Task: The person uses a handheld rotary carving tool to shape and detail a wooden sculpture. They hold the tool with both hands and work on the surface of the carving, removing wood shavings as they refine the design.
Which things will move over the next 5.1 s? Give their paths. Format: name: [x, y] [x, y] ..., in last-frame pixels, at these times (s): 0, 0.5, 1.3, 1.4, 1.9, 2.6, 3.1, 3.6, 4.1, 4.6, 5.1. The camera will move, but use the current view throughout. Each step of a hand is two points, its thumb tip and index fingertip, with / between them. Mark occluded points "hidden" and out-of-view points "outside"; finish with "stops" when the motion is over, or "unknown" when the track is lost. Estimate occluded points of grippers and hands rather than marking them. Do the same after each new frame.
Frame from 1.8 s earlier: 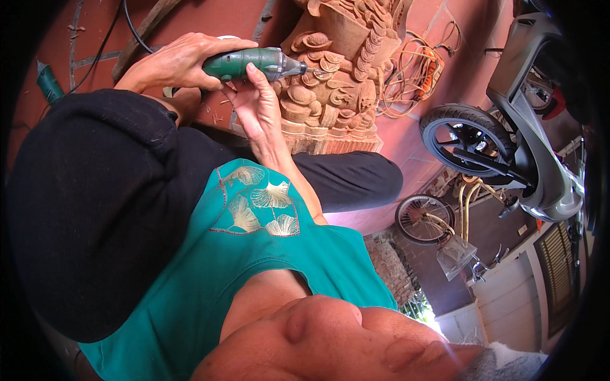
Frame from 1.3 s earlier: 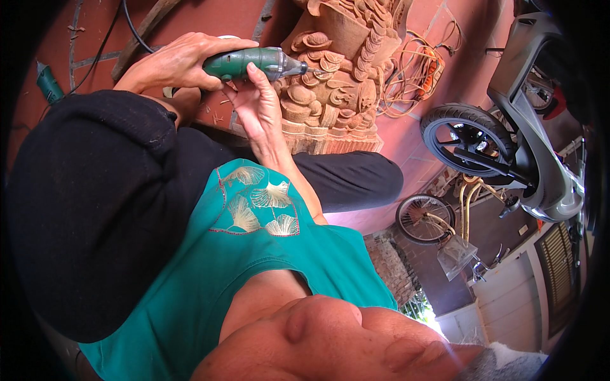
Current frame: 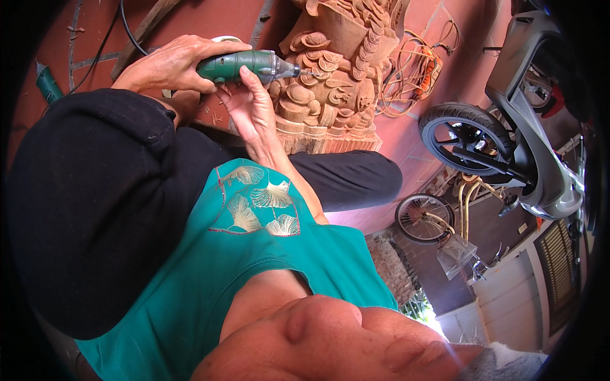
right hand: [242, 70]/[239, 57] [244, 71]/[242, 56] [250, 69]/[251, 53] [251, 68]/[251, 53] [245, 70]/[243, 56] [238, 71]/[235, 57] [237, 70]/[233, 56] [237, 68]/[233, 54] [238, 66]/[234, 52] [243, 62]/[238, 50] [244, 61]/[240, 49]

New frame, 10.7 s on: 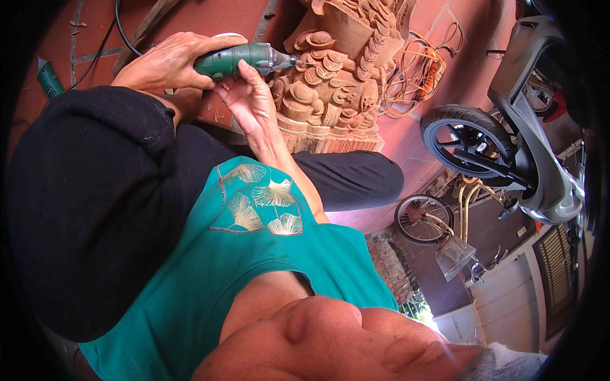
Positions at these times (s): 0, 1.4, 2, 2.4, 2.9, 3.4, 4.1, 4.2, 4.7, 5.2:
green rotary carving tool: [242, 60] [236, 61] [234, 59] [234, 57] [237, 54] [235, 55] [237, 64] [235, 63] [235, 64] [230, 66]
left hand: [203, 87]/[245, 39] [199, 87]/[236, 40] [198, 86]/[236, 38] [199, 83]/[235, 37] [203, 80]/[238, 36] [199, 83]/[234, 35] [201, 85]/[236, 43] [201, 86]/[236, 42] [204, 86]/[240, 45] [196, 92]/[226, 49]
right hand: [238, 64]/[233, 50] [234, 65]/[230, 51] [231, 64]/[229, 49] [233, 60]/[228, 49] [236, 55]/[231, 45] [233, 58]/[227, 48] [235, 67]/[228, 54] [234, 66]/[227, 53] [234, 68]/[228, 54] [227, 70]/[221, 58]

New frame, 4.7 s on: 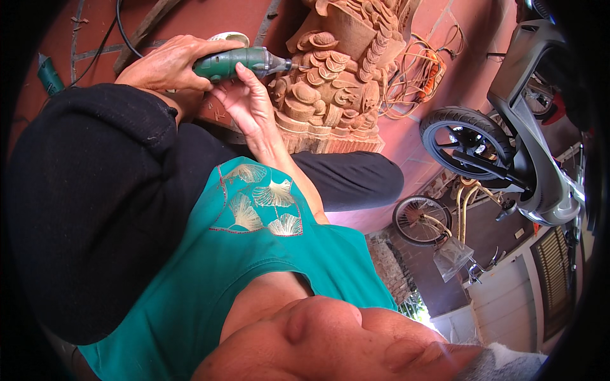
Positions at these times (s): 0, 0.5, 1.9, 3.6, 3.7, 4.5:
left hand: [208, 83]/[247, 44] [200, 89]/[232, 47] [209, 84]/[243, 39] [204, 87]/[240, 48] [205, 86]/[241, 47] [196, 91]/[226, 49]

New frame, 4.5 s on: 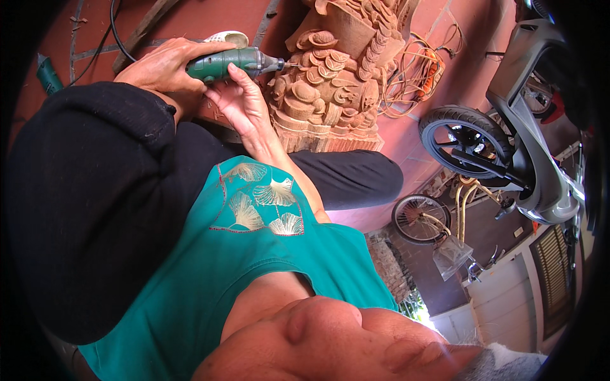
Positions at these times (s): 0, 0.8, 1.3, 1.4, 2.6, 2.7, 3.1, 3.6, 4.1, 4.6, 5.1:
green rotary carving tool: [234, 64] [239, 66] [243, 66] [242, 66] [237, 64] [238, 64] [236, 65] [239, 62] [245, 59] [241, 61] [239, 63]
left hand: [196, 90]/[226, 48] [208, 90]/[248, 44] [202, 87]/[247, 47] [201, 88]/[245, 48] [198, 88]/[235, 45] [199, 88]/[236, 46] [198, 89]/[236, 45] [200, 83]/[239, 43] [206, 77]/[248, 40] [202, 82]/[244, 42] [201, 84]/[242, 45]
right hand: [230, 68]/[224, 56] [235, 70]/[230, 58] [238, 71]/[235, 57] [237, 71]/[234, 57] [233, 69]/[230, 53] [235, 68]/[230, 53] [232, 68]/[228, 54] [236, 65]/[232, 52] [241, 63]/[238, 48] [237, 66]/[234, 50] [234, 67]/[230, 54]

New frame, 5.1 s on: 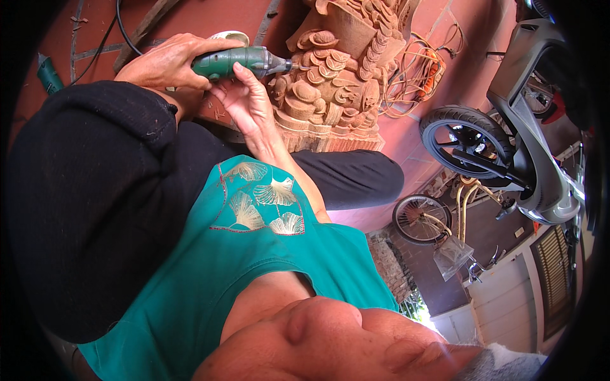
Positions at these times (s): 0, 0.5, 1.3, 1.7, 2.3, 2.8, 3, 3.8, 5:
green rotary carving tool: [239, 63] [238, 65] [241, 67] [244, 67] [250, 65] [243, 67] [242, 67] [247, 65] [252, 54]
left hand: [202, 84]/[242, 45] [199, 88]/[237, 47] [200, 85]/[246, 49] [202, 85]/[248, 48] [209, 80]/[256, 44] [201, 87]/[245, 47] [201, 87]/[245, 47] [206, 82]/[251, 45] [198, 81]/[251, 37]
right hand: [235, 67]/[230, 54] [232, 69]/[228, 56] [235, 73]/[232, 58] [239, 72]/[237, 56] [245, 69]/[244, 53] [237, 71]/[235, 57] [237, 71]/[234, 58] [242, 69]/[239, 53] [241, 58]/[241, 44]

